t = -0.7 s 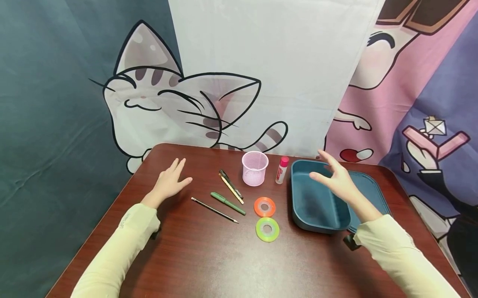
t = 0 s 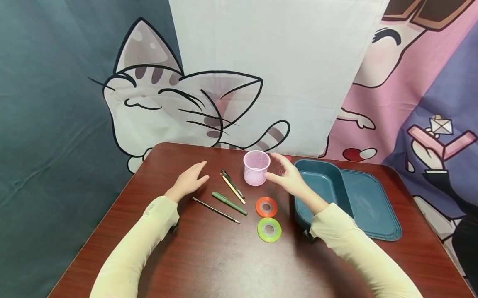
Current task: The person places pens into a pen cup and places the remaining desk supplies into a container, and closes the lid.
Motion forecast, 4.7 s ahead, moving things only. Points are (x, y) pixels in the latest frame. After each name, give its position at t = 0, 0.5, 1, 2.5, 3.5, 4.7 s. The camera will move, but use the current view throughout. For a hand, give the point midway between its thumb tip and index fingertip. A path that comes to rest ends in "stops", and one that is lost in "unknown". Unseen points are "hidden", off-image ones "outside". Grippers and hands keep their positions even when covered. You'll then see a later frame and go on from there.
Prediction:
black and clear pen: (234, 183) (234, 183) (234, 183) (236, 182) (230, 182) (233, 154)
left hand: (206, 169) (215, 169) (224, 170) (224, 179) (216, 181) (217, 156)
right hand: (268, 165) (260, 162) stops

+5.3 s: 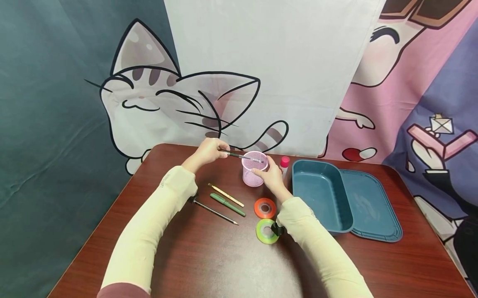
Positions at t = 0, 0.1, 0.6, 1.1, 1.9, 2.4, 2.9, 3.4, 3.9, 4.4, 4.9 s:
black and clear pen: (241, 156) (242, 156) (244, 160) (247, 162) (248, 164) (249, 161) stops
left hand: (227, 154) (228, 155) (234, 156) (238, 157) (243, 151) (233, 154) (224, 160) (215, 172) (211, 183) (211, 189) (209, 190)

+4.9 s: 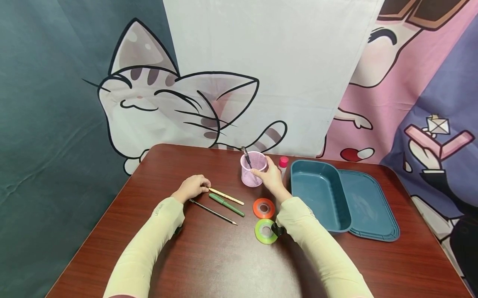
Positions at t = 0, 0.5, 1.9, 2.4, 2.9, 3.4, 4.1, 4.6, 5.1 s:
pale yellow pen: (225, 195) (225, 188) (233, 155) (242, 153) (240, 161) (245, 162) stops
left hand: (207, 191) (206, 186) (212, 153) (220, 151) (226, 149) (236, 149) (242, 151) (236, 150) (227, 156)

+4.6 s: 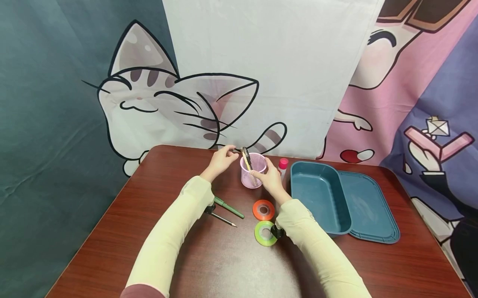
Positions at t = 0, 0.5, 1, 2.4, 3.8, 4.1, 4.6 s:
green pen: (226, 206) (226, 206) (226, 206) (226, 206) (228, 204) (226, 200) (222, 180)
left hand: (236, 151) (227, 158) (220, 168) (214, 200) (214, 201) (212, 196) (206, 182)

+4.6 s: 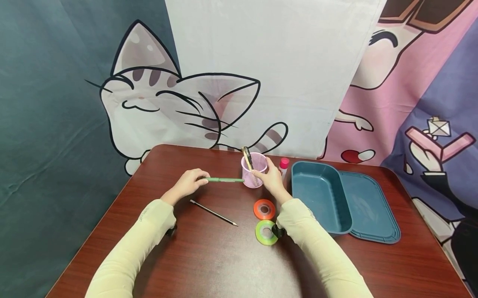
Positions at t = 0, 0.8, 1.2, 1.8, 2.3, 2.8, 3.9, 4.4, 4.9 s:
green pen: (223, 180) (223, 155) (233, 149) (240, 154) (245, 161) stops
left hand: (207, 181) (207, 150) (216, 144) (227, 144) (235, 147) (243, 151) (249, 155) (245, 154) (230, 158)

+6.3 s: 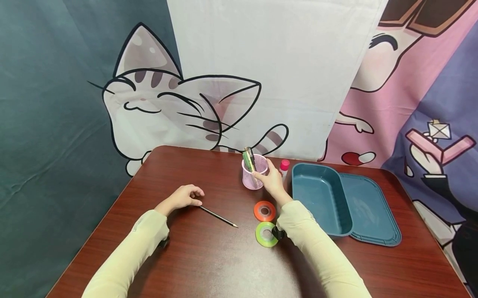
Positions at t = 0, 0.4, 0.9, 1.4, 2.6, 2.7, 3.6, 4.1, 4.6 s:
dark pencil: (214, 214) (214, 214) (214, 214) (215, 211) (214, 176) (215, 172) (230, 155) (237, 157) (240, 160)
left hand: (201, 201) (196, 205) (193, 206) (192, 206) (189, 174) (190, 171) (205, 149) (213, 146) (221, 145)

